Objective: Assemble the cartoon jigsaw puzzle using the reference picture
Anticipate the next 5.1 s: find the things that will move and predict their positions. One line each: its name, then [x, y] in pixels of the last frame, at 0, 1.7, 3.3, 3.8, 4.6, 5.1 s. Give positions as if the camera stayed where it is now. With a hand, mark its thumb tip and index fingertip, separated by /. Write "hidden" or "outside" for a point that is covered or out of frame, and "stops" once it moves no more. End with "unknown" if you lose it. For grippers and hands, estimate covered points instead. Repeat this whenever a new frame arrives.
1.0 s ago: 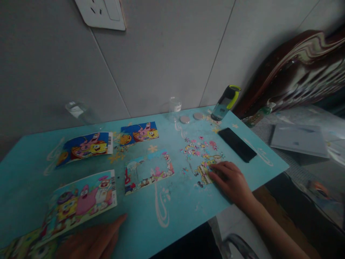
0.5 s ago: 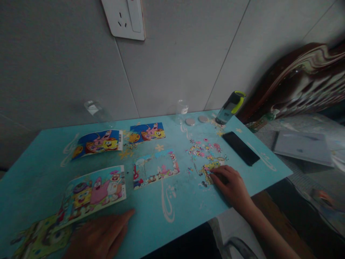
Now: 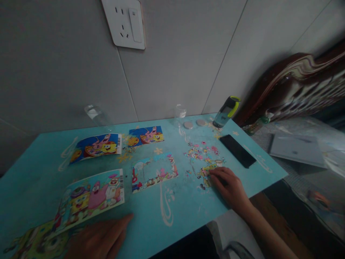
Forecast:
small jigsaw puzzle piece: hidden hidden hidden [189, 152] [166, 159] [156, 163]
left hand: [121, 232]/[130, 218] [92, 227]/[84, 205] unknown
right hand: [214, 176]/[210, 172] [194, 151]/[191, 146] [210, 150]/[206, 147] [192, 162]/[187, 157] [173, 165]/[170, 162] [157, 163]/[158, 162]

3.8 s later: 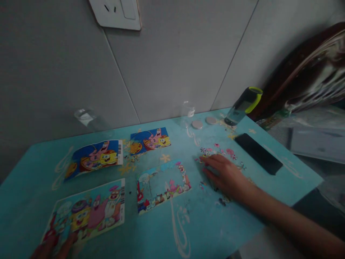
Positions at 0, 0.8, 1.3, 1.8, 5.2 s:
small jigsaw puzzle piece: [202, 159] [175, 170] [163, 175] [175, 173] [215, 161]
right hand: [206, 171]/[199, 165] [184, 177]/[181, 173] [165, 175]/[166, 173] [178, 172]/[176, 170] [220, 166]/[217, 162]

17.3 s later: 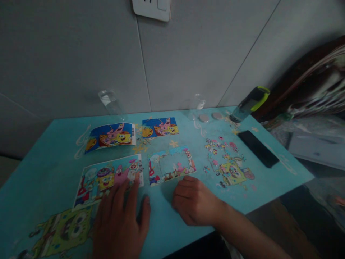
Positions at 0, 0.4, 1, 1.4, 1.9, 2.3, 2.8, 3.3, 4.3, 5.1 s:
small jigsaw puzzle piece: hidden hidden hidden hidden [233, 145] [218, 152] [159, 167] [158, 164] [153, 171] [155, 173]
right hand: [175, 203]/[181, 210] [174, 209]/[182, 215] [174, 212]/[180, 217] [231, 154]/[225, 151] [235, 150]/[234, 146] [221, 154]/[220, 154] [159, 168]/[162, 174] [159, 165]/[163, 169] [157, 173]/[154, 174] [161, 175]/[156, 176]

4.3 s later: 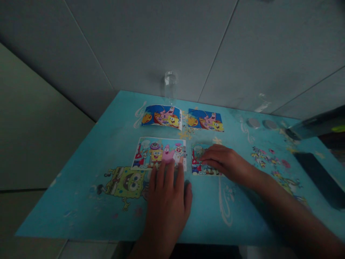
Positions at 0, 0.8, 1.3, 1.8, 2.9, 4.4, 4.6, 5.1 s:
right hand: [204, 164]/[199, 165] [204, 167]/[198, 167] [204, 170]/[198, 168] [206, 173]/[197, 170] [230, 207]/[221, 203] [228, 206]/[219, 202] [228, 206]/[219, 202] [264, 202]/[255, 194]

